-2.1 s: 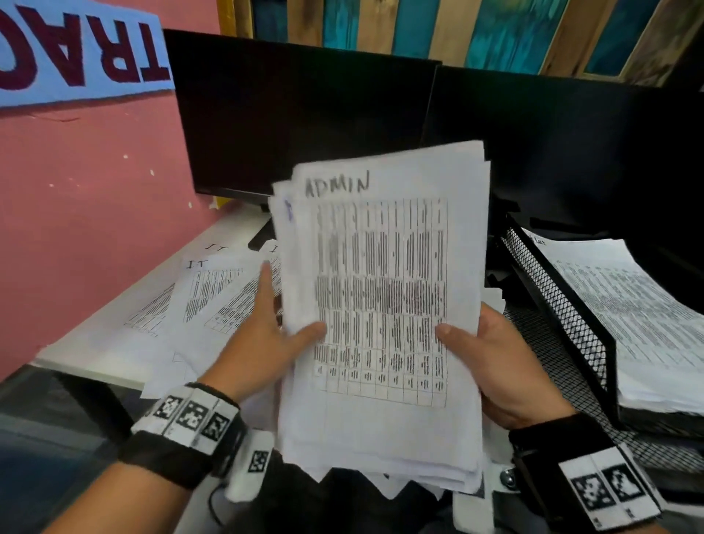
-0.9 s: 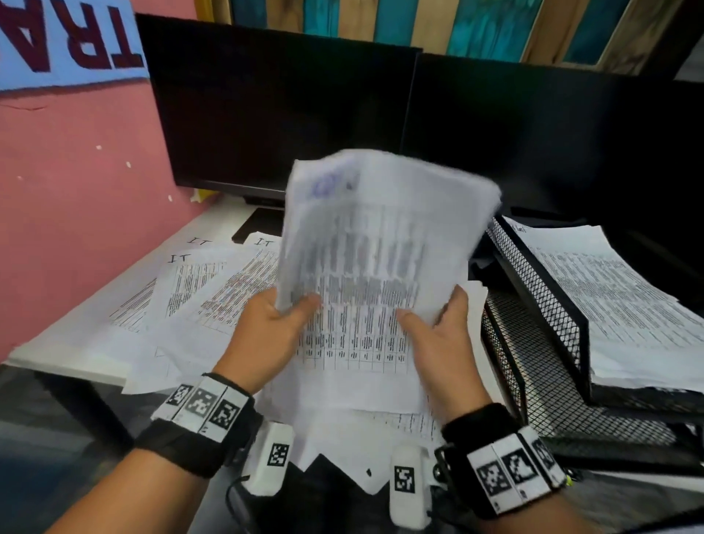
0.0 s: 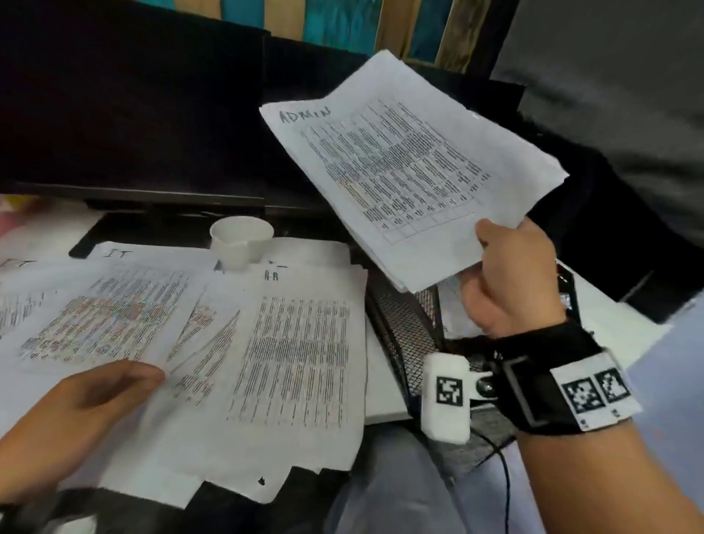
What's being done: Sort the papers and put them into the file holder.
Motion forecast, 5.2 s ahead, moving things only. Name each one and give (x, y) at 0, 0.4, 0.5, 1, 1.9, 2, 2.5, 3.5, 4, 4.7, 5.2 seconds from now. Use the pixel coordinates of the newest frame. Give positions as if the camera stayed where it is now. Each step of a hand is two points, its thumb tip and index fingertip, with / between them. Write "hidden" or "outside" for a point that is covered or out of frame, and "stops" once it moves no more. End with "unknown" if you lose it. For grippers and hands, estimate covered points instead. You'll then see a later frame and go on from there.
paper stack headed ADMIN: (405, 171) (491, 259) (490, 264) (388, 265) stops
sheet headed H-R: (295, 361) (295, 361) (295, 361) (295, 361) (295, 361) (288, 363) (304, 339) (308, 196) (280, 213) (338, 220) (299, 318)
sheet headed IT: hidden hidden hidden hidden hidden hidden hidden hidden hidden (145, 221) (11, 220)
left hand: (157, 374)/(160, 378) (145, 385)/(147, 377) (143, 391)/(147, 379) (136, 401)/(141, 386) (169, 410)/(162, 388) (169, 410)/(162, 388) (165, 396)/(161, 379) (188, 356)/(198, 346) unknown
right hand: (461, 235)/(462, 217) (538, 301)/(533, 278) (538, 310)/(532, 279) (534, 232)/(578, 172) (332, 325)/(355, 282) (327, 332)/(349, 284) (347, 316)/(347, 320) (383, 203)/(403, 217) (352, 217)/(361, 218) (386, 239)/(396, 227) (344, 301)/(334, 287)

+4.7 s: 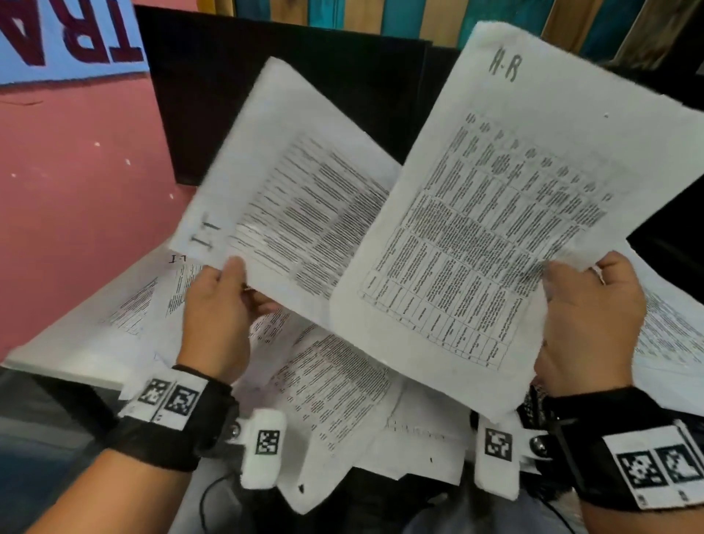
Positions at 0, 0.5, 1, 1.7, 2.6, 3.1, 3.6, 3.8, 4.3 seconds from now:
sheet headed H-R: (484, 237) (417, 329) (421, 346) (429, 333) (415, 274) (430, 278) (427, 277) (424, 270) hidden
sheet headed IT: (308, 220) (219, 211) (251, 296) (302, 339) (375, 375) (381, 373) (375, 376) (377, 371) hidden
sheet headed IT: (256, 296) (256, 296) (256, 296) (256, 296) (256, 296) (257, 296) (267, 287) (298, 301) (388, 349)
left hand: (242, 259)/(258, 274) (127, 252)/(145, 265) (173, 299)/(184, 293) (241, 289)/(242, 291) (279, 381)/(262, 323) (264, 339)/(267, 355) (250, 307)/(237, 349) (314, 330)/(326, 349) (324, 365)/(330, 354)
right hand: (543, 266)/(564, 254) (473, 323)/(464, 306) (470, 345)/(454, 320) (453, 349)/(437, 324) (432, 353)/(420, 337) (440, 361)/(431, 345) (438, 364)/(426, 347) (433, 356)/(421, 342) (429, 363)/(420, 336)

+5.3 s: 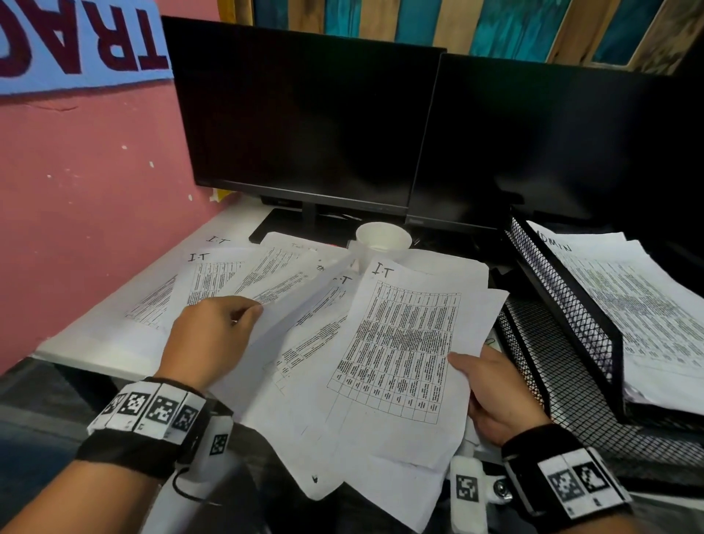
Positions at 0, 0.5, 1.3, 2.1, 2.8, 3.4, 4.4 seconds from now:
sheet headed TASKLIST in capitals: (280, 303) (289, 300) (407, 349) (435, 364) (424, 365) hidden hidden
sheet headed Task list in black: (303, 369) (303, 369) (303, 369) (324, 353) (277, 287) (389, 361) (384, 299)
left hand: (257, 306)/(262, 312) (274, 332)/(258, 352) (413, 373)/(420, 373) (298, 358)/(295, 337) (195, 285)/(205, 289) (324, 355)/(330, 348) (323, 258)/(321, 254)
right hand: (449, 362)/(436, 340) (449, 361)/(437, 342) (434, 358)/(424, 335) (479, 369)/(470, 343) (470, 370)/(459, 344) (432, 356)/(428, 335) (450, 276)/(468, 257)

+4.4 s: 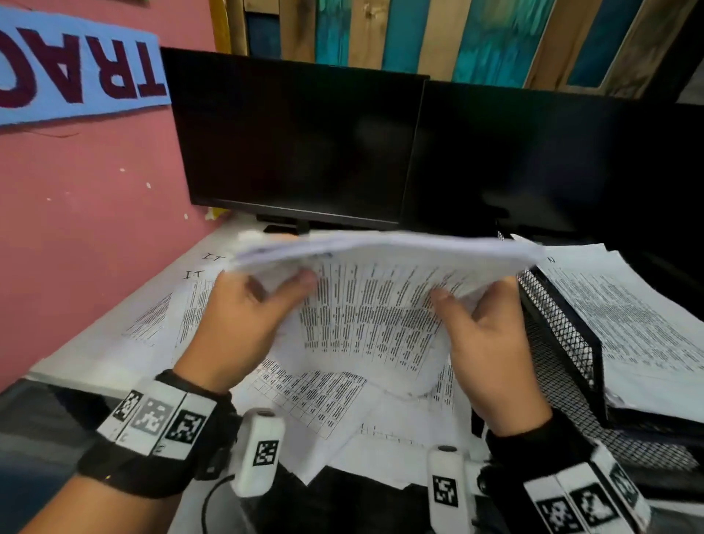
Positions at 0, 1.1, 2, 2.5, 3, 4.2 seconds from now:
sheet headed Task list in black: (368, 314) (344, 268) (569, 421) (552, 384) (555, 392) (537, 360)
sheet headed IT: (308, 396) (308, 396) (308, 396) (308, 396) (308, 396) (369, 334)
left hand: (315, 275)/(313, 271) (325, 329)/(341, 340) (301, 391)/(310, 386) unknown
right hand: (436, 289)/(452, 272) (417, 359)/(417, 336) (657, 491)/(664, 475) (650, 451)/(655, 428) (597, 436)/(619, 428) (423, 339)/(424, 328)

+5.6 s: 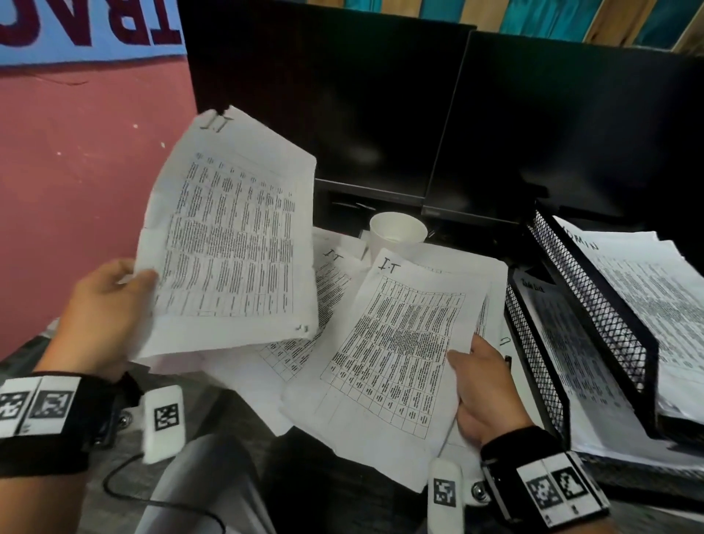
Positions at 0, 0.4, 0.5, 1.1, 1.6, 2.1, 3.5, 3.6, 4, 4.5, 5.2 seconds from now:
sheet headed IT: (231, 237) (368, 352) (381, 369) (385, 375) (385, 376) hidden hidden hidden hidden hidden hidden
sheet headed IT: (321, 303) (321, 303) (321, 303) (291, 320) (232, 243) (384, 356) hidden hidden hidden hidden hidden
single sheet headed ADMIN: hidden hidden hidden hidden (303, 316) (303, 316) (367, 362) (375, 364) stops
sheet headed Task List in yellow: (274, 274) (274, 274) (274, 274) (274, 274) (274, 274) (274, 274) (274, 274) (274, 274) (274, 274) (283, 279) (241, 255)
left hand: (151, 270)/(164, 281) (305, 336)/(306, 346) (323, 349)/(321, 361) (256, 333)/(248, 321) (159, 290)/(174, 289) (317, 341)/(323, 349) (309, 336)/(318, 352) (291, 321)/(300, 323) (231, 332)/(202, 280) (235, 337)/(206, 276) (160, 290)/(161, 291)
right hand: (447, 359)/(438, 327) (443, 326)/(424, 322) (430, 348)/(422, 331) (439, 365)/(425, 339) (442, 367)/(430, 344) (426, 350)/(424, 338) (426, 355)/(423, 337) (431, 361)/(425, 340) (435, 363)/(427, 343) stops

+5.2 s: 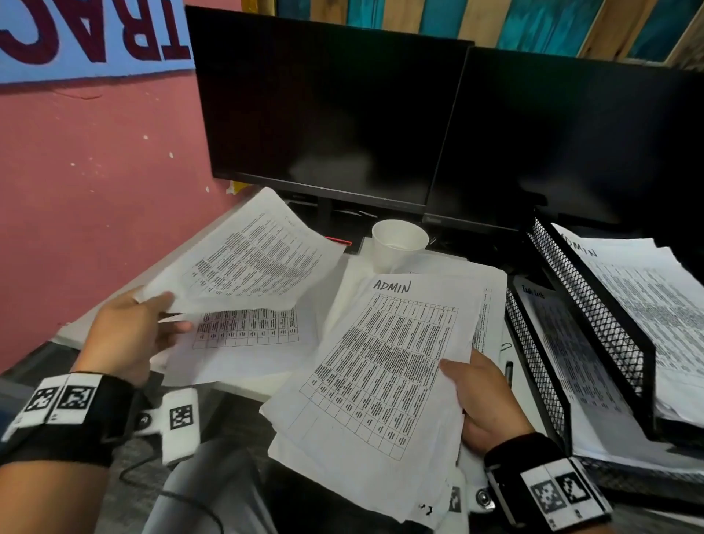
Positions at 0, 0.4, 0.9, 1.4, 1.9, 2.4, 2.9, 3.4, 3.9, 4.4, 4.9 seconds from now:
single sheet headed ADMIN: (380, 372) (422, 374) (443, 341) (481, 280) hidden hidden hidden hidden hidden hidden hidden
sheet headed Task List in yellow: (248, 262) (344, 341) (362, 341) (373, 275) (407, 191) (396, 290) (367, 231) (478, 329) (632, 436) (573, 390) (583, 360)
left hand: (168, 296)/(170, 297) (272, 388)/(272, 382) (318, 368)/(315, 367) (318, 322)/(303, 274) (336, 254)/(325, 206) (353, 306)/(348, 306) (346, 283)/(356, 298) (370, 382)/(370, 358) (356, 413)/(361, 377) (356, 410)/(362, 375) (360, 407)/(364, 381)
right hand: (442, 369)/(431, 345) (444, 323)/(430, 333) (433, 366)/(426, 340) (441, 333)/(436, 303) (464, 249)/(464, 216) (443, 313)/(459, 277) (442, 328)/(442, 307) (570, 411)/(555, 393) outside (696, 456)/(700, 425) (484, 351)/(488, 330)

